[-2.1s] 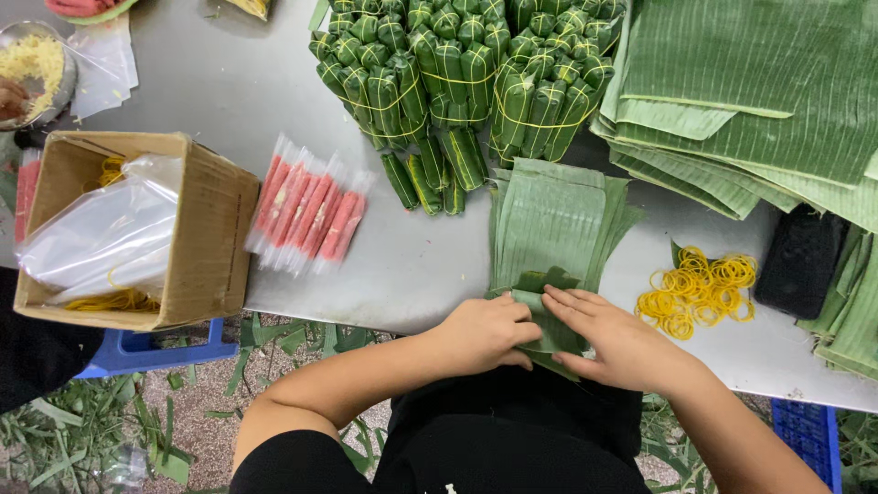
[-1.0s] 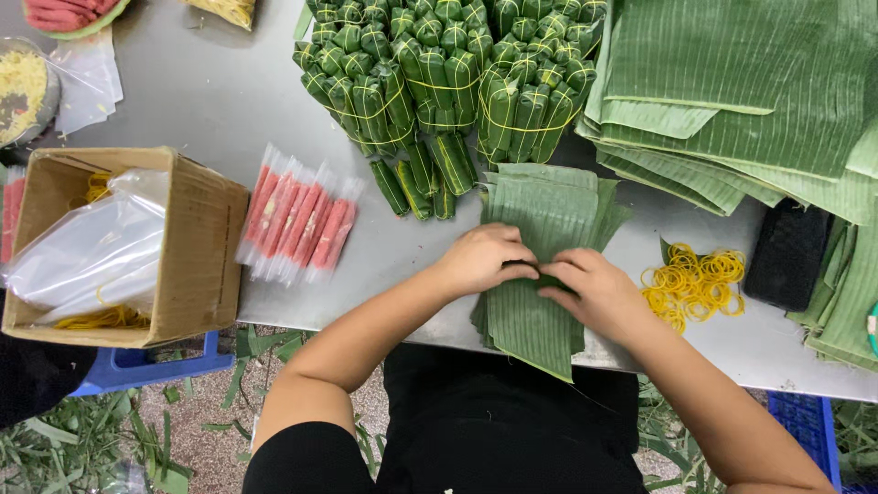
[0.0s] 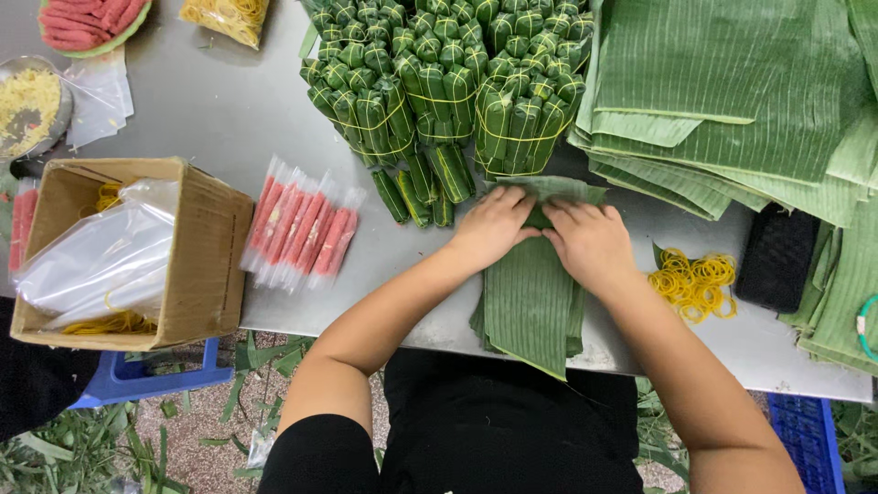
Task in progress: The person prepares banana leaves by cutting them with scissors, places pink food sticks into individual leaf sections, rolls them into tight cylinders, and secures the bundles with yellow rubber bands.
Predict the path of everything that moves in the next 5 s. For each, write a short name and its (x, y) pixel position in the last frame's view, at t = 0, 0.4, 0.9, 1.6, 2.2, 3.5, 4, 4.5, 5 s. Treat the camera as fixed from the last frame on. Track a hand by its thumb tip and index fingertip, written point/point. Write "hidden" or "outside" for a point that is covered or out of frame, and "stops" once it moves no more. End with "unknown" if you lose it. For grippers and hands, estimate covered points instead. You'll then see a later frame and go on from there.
rolled banana leaf parcel: (539, 215) (551, 242) (564, 281) (580, 287) (580, 295) (572, 261) (594, 296) (583, 301) (565, 290)
yellow rubber band: hidden hidden hidden hidden hidden hidden (644, 277) (613, 283) (582, 290)
left hand: (533, 234)/(530, 197) (556, 244)/(555, 207) (566, 290)/(579, 258) (563, 347)/(571, 228) (566, 305)/(588, 264) (570, 308)/(570, 214) (573, 343)/(605, 247) (566, 347)/(588, 257) (540, 329)/(557, 247)
right hand: (549, 233)/(547, 208) (571, 254)/(571, 220) (560, 338)/(563, 277) (584, 344)/(580, 265) (572, 305)/(570, 288) (658, 256)/(668, 244) (661, 278)/(663, 271) (677, 269)/(685, 264) (599, 284)/(586, 290)

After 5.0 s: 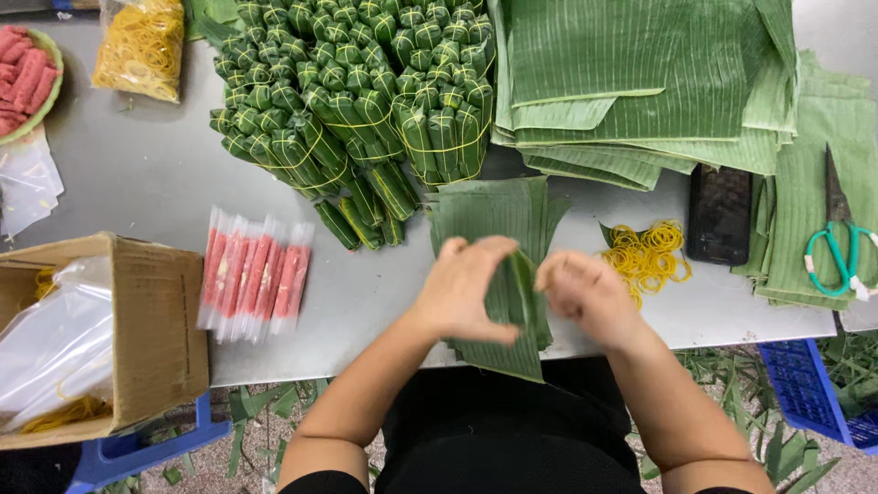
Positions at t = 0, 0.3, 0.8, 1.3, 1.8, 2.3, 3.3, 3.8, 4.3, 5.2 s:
rolled banana leaf parcel: (521, 288) (501, 259) (489, 296) (507, 270) (471, 330) (342, 199) (343, 215) stops
yellow rubber band: (538, 285) (494, 261) (501, 284) (517, 267) (471, 324) (341, 196) (343, 215) stops
banana leaf wrapper section: (587, 47) (587, 47) (587, 47) (587, 47) (587, 47) (593, 33) (492, 211) (581, 184) (460, 234) (479, 281)
left hand: (506, 329)/(508, 246) (495, 307)/(500, 222) (520, 315)/(465, 262) (537, 313)/(490, 223) (468, 389)/(492, 280) (368, 239)/(344, 201) (442, 237)/(461, 221) (362, 215)/(393, 204) (406, 217)/(407, 199) (445, 241)/(408, 210)
right hand: (554, 277)/(543, 285) (506, 314)/(521, 315) (595, 281)/(536, 254) (526, 318)/(506, 276) (525, 273)/(514, 304) (576, 88)/(586, 73) (529, 270)/(523, 279) (568, 273)/(561, 273) (499, 331)/(495, 343) (560, 142)/(567, 101)

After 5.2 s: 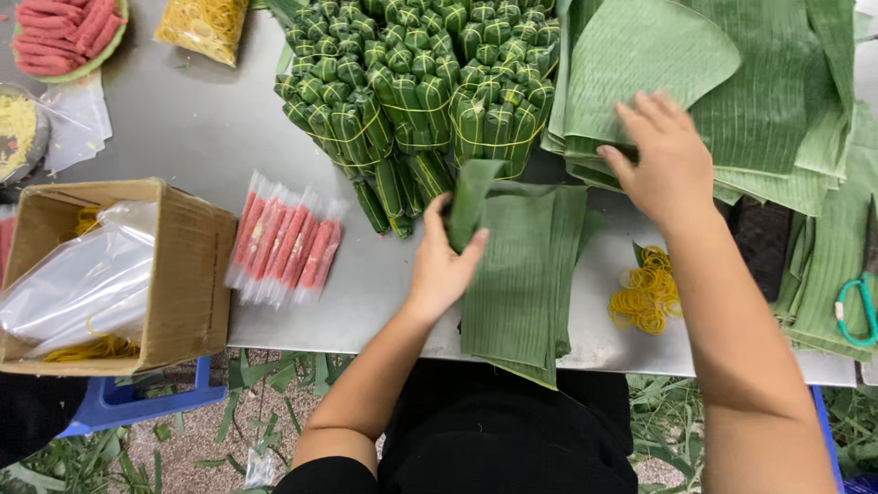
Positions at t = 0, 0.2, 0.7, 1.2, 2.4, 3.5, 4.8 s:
rounded pale banana leaf piece: (645, 62) (673, 51) (519, 205) (541, 262) (531, 309) (515, 276) (520, 273)
pink food stick in plastic sleeve: (314, 254) (314, 254) (314, 254) (314, 254) (314, 254) (314, 254) (509, 288)
left hand: (483, 236)/(448, 201) (448, 231)/(446, 212) (480, 223)/(491, 201) (503, 251)/(522, 247) (508, 274)/(539, 276) (477, 282)/(465, 252) (494, 287)/(500, 275)
right hand: (611, 153)/(626, 114) (672, 108)/(662, 98) (555, 303)/(540, 280) (602, 247)/(596, 239) (547, 350)/(530, 321) (517, 305)/(494, 285) (531, 326)/(525, 285)

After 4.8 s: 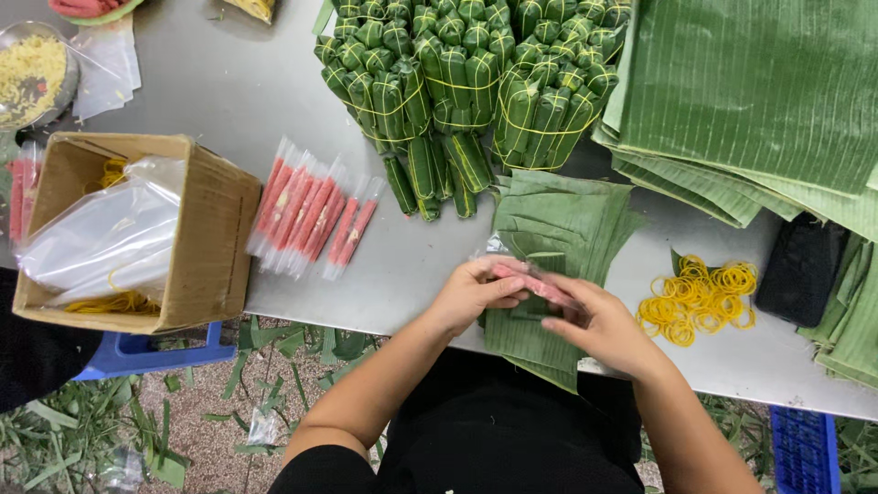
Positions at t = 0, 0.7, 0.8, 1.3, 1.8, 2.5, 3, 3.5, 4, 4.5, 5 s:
banana leaf wrapper section: (540, 272) (540, 272) (540, 272) (540, 272) (540, 272) (543, 276) (547, 278) (548, 248) (549, 232) (576, 273) (592, 300)
rounded pale banana leaf piece: (543, 269) (543, 275) (544, 275) (548, 256) (535, 245) hidden hidden hidden hidden hidden hidden
left hand: (515, 280)/(522, 269) (530, 299)/(518, 291) (531, 324)/(529, 297) (531, 286)/(538, 274) (522, 353)/(527, 325) (537, 306)/(533, 291) (525, 292)/(525, 276) (531, 260)/(532, 243) (528, 255)/(532, 216) (562, 279)/(576, 241) (564, 314)/(570, 234)
right hand: (551, 325)/(548, 281) (546, 304)/(551, 294) (544, 329)/(545, 294) (554, 291)/(557, 272) (553, 269)/(552, 243) (540, 326)/(541, 295) (540, 303)/(545, 283) (547, 273)/(546, 250) (548, 254)/(549, 224) (583, 271)/(571, 239) (568, 330)/(583, 263)

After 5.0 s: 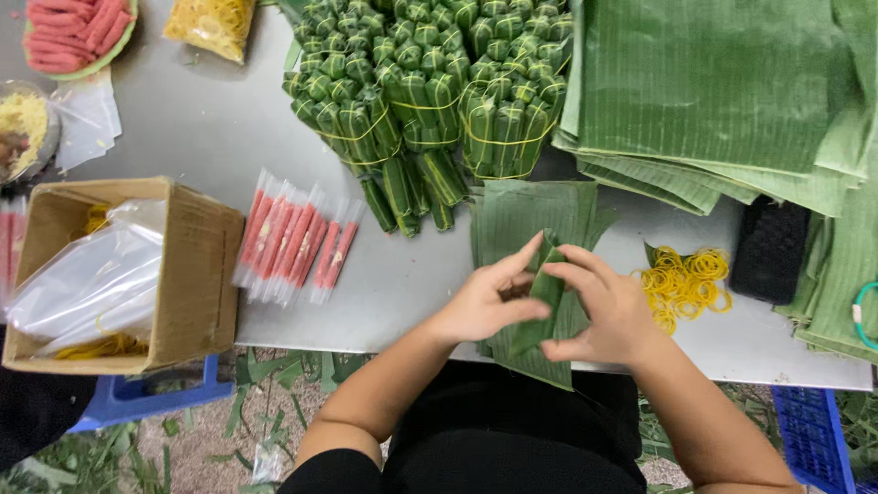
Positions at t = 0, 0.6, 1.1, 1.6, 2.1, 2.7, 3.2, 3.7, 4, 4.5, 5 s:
banana leaf wrapper section: (539, 295) (536, 304) (529, 235) (570, 236) (561, 237) (552, 233) (532, 210) (538, 217) (555, 248) (512, 204) (525, 242)
yellow rubber band: hidden hidden hidden hidden hidden hidden (689, 267) (566, 234) (566, 247) (523, 241) (518, 247)
left hand: (540, 313)/(539, 236) (530, 312)/(545, 258) (507, 221)/(549, 258) (545, 270)/(576, 188) (554, 283)/(549, 196) (550, 280)/(555, 193) (517, 242)/(543, 179) (505, 233)/(557, 196) (545, 293)/(551, 205) (511, 223)/(522, 185) (545, 278)/(512, 199)
right hand: (545, 328)/(549, 263) (527, 324)/(528, 278) (521, 237)/(525, 217) (584, 194)/(574, 190) (612, 218)/(594, 211) (646, 246)/(652, 238) (681, 262)/(685, 258) (573, 224)/(565, 228) (585, 250)/(572, 256) (525, 274)/(533, 263) (548, 254)/(555, 202)

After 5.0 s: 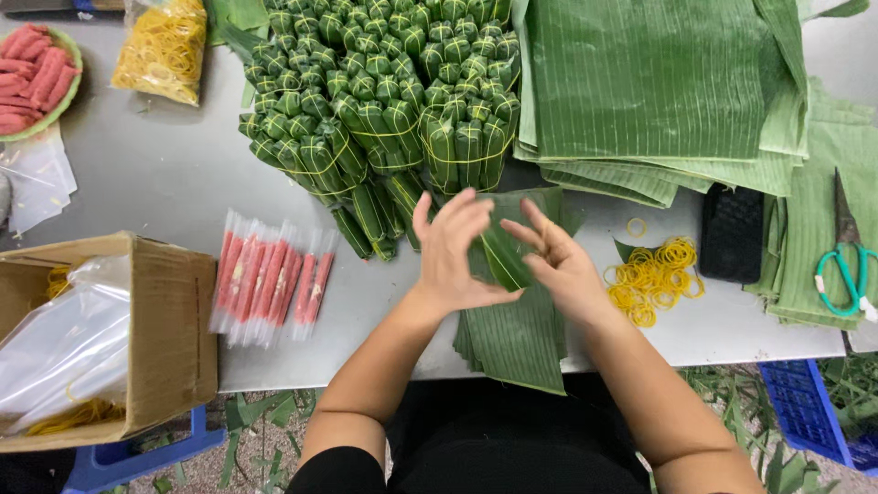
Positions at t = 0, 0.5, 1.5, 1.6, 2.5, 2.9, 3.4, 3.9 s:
banana leaf wrapper section: (501, 254) (516, 258) (383, 207) (383, 207) (383, 207) (383, 207) (383, 207) hidden
yellow rubber band: (497, 258) (509, 261) (383, 207) (383, 207) (383, 207) (383, 207) (383, 207) hidden
large banana leaf sheet: (648, 77) (648, 77) (764, 66) (726, 95) (704, 109) (548, 167) (466, 249) (433, 242)
left hand: (525, 286)/(484, 213) (523, 310)/(524, 216) (457, 244)/(451, 203) (482, 233)/(483, 188) (307, 196)/(322, 194) (489, 214)/(484, 190) (460, 250)/(461, 232) (480, 272)/(467, 208)
right hand: (526, 261)/(528, 210) (533, 247)/(513, 235) (820, 109)/(797, 98) (841, 148)/(806, 126) (721, 196)/(698, 207) (597, 257)/(592, 238) outside (510, 309)/(497, 320)

